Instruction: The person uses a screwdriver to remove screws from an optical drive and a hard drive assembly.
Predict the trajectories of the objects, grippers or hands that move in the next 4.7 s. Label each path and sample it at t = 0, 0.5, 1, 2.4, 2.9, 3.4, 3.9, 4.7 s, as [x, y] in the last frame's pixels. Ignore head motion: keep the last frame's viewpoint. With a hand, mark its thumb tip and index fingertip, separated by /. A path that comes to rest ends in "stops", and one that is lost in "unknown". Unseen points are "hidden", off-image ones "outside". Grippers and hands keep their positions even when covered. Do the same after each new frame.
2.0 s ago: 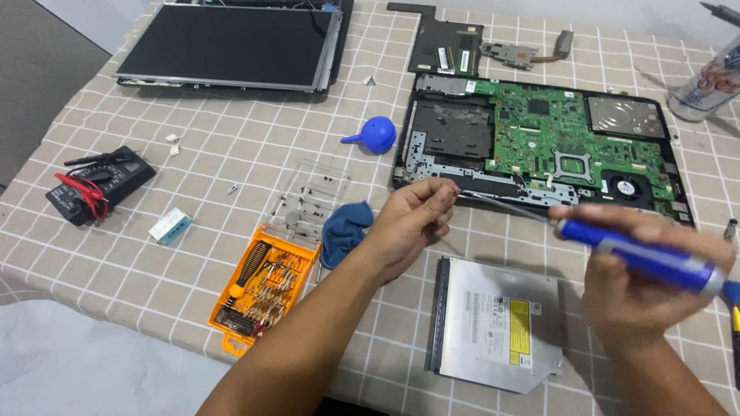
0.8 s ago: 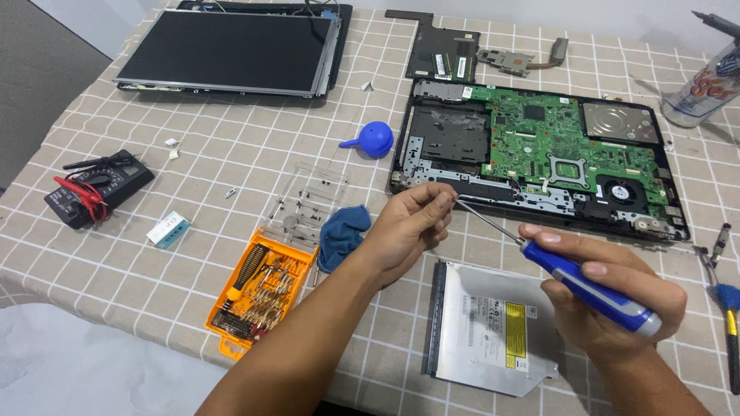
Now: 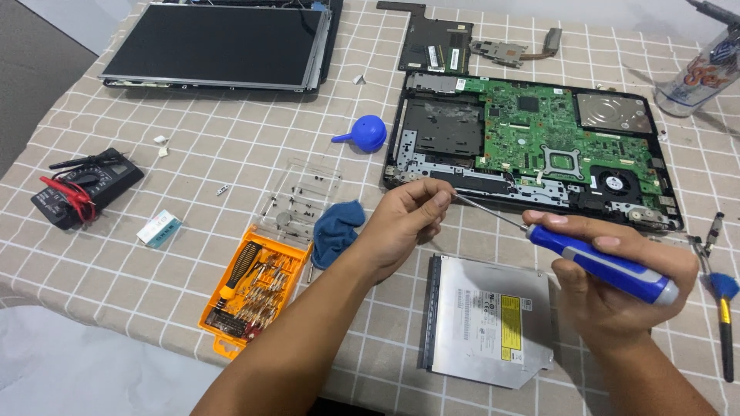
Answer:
blue and grey screwdriver: [587, 259] [598, 253] [616, 252] [618, 235] stops
left hand: [447, 197]/[452, 195] [454, 201]/[457, 200] [460, 210]/[465, 214] [467, 221]/[471, 221] [466, 221]/[472, 221] [466, 220]/[472, 221] [466, 222]/[473, 223] [464, 216]/[469, 220]
right hand: [565, 267]/[615, 241] [580, 253]/[636, 235] [596, 252]/[656, 234] [600, 234]/[653, 220] [604, 222]/[651, 219] [600, 224]/[648, 216] [593, 234]/[653, 220] [593, 230]/[645, 217]

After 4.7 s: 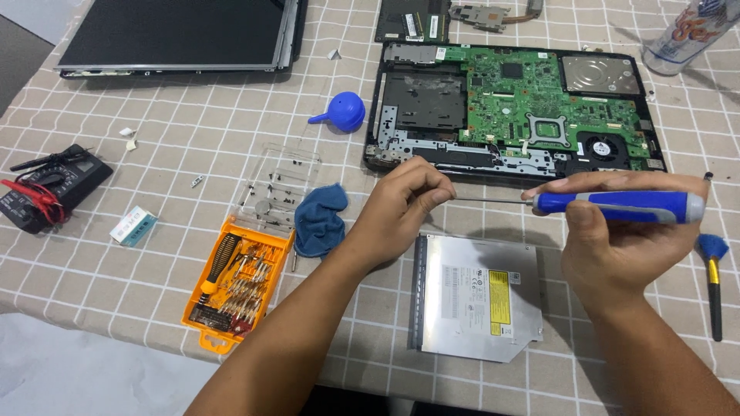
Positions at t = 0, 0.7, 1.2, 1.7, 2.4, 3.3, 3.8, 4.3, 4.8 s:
blue and grey screwdriver: [601, 206] [595, 212] [591, 222] [593, 220] [558, 221] [545, 222] [541, 221] [510, 204] [495, 210]
left hand: [446, 192]/[451, 195] [442, 188]/[447, 193] [443, 185]/[451, 192] [435, 178]/[447, 174] [442, 278]/[430, 251] [431, 239]/[434, 247] [434, 242]/[433, 249] [435, 241]/[436, 247] [437, 269]/[435, 252]
right hand: [576, 198]/[630, 181] [568, 197]/[619, 184] [564, 214]/[610, 197] [572, 212]/[618, 194] [533, 218]/[562, 197] [523, 221]/[549, 202] [512, 225]/[541, 201] [484, 225]/[542, 171] [507, 207]/[532, 183]

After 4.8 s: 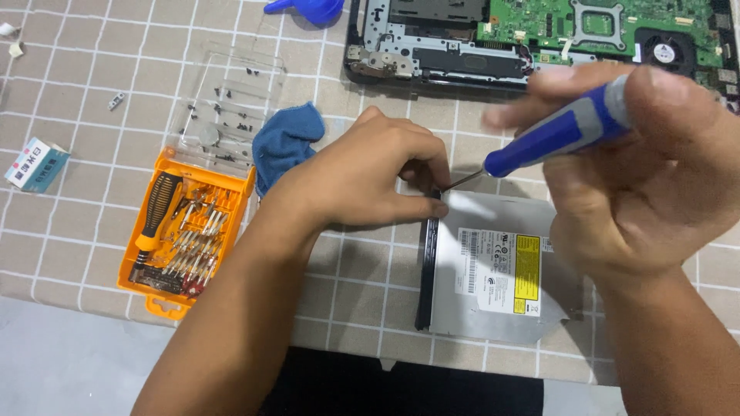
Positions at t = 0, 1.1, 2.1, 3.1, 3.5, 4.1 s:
blue and grey screwdriver: [549, 138] [558, 143] [551, 144] [539, 141] [696, 71] [601, 86]
left hand: [441, 217]/[439, 195] [446, 219]/[444, 199] [444, 221]/[446, 198] [444, 220]/[444, 196] [444, 274]/[453, 194] [454, 236]/[463, 173]
right hand: [560, 133]/[646, 84] [567, 152]/[674, 92] [573, 163]/[615, 90] [568, 154]/[635, 86] outside [622, 86]/[684, 37]

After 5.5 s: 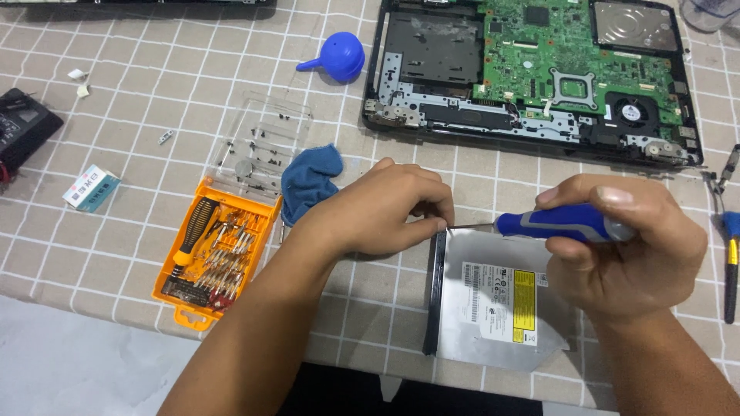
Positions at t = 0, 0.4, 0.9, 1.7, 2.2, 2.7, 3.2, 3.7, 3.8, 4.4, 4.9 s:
blue and grey screwdriver: [549, 223] [507, 244] [499, 227] [499, 212] [528, 240] [517, 237] [527, 225] [528, 198] [524, 194] [512, 203] [527, 193]
left hand: [440, 223]/[444, 232] [440, 236]/[446, 234] [446, 256]/[443, 232] [450, 266]/[442, 225] [428, 404]/[470, 313] [439, 344]/[469, 308] [431, 373]/[469, 311] [429, 378]/[470, 313] [426, 382]/[469, 312] [425, 392]/[472, 314] [423, 392]/[470, 315]
right hand: [560, 246]/[604, 196] [515, 267]/[548, 231] [490, 250]/[578, 235] [470, 239]/[526, 212] [519, 239]/[573, 224] [501, 227]/[547, 200] [533, 224]/[564, 184] [512, 177]/[564, 169] [506, 182]/[558, 162] [486, 208]/[534, 169] [498, 198]/[572, 175]

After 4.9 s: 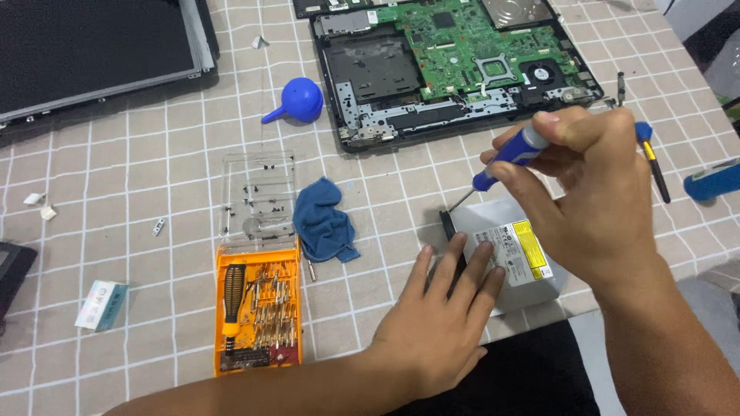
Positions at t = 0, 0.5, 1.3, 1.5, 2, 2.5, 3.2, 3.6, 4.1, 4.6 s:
blue and grey screwdriver: [505, 158] [510, 165] [597, 195] stops
silver optical drive with yellow label: [503, 255] [509, 260] [545, 266] [570, 271] [624, 341] [706, 404] [663, 406] outside outside outside
left hand: [487, 349]/[498, 269] [490, 359]/[504, 277] [516, 346]/[499, 206] [524, 337]/[533, 242] [585, 401]/[571, 362] outside outside outside/[539, 408] outside/[566, 378] outside/[582, 403]
right hand: [499, 168]/[552, 133] [516, 176]/[581, 129] [611, 216]/[612, 205] [601, 249]/[620, 189] [660, 311]/[677, 274] [735, 403]/outside [705, 367]/[733, 356] [692, 371]/[706, 339] [632, 385]/[629, 351] outside

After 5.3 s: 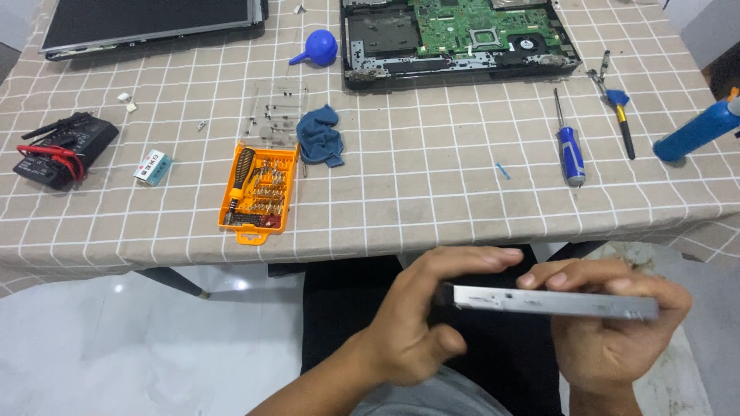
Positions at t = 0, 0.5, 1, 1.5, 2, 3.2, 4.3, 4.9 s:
silver optical drive with yellow label: [543, 303] [553, 318] [483, 247] [496, 262] [531, 286] [474, 272] [509, 277] [446, 224]
left hand: [455, 344]/[496, 268] [417, 278]/[457, 198] [428, 234]/[401, 177] [446, 259]/[448, 200] [421, 265]/[457, 244] [338, 251]/[446, 193] [390, 231]/[503, 236] [390, 236]/[439, 189]
right hand: [571, 302]/[620, 291] [649, 393]/[635, 359] [585, 307]/[558, 224] [529, 285]/[538, 247] [572, 312]/[608, 295] [501, 321]/[520, 308] [564, 243]/[565, 233] [472, 314]/[505, 215]

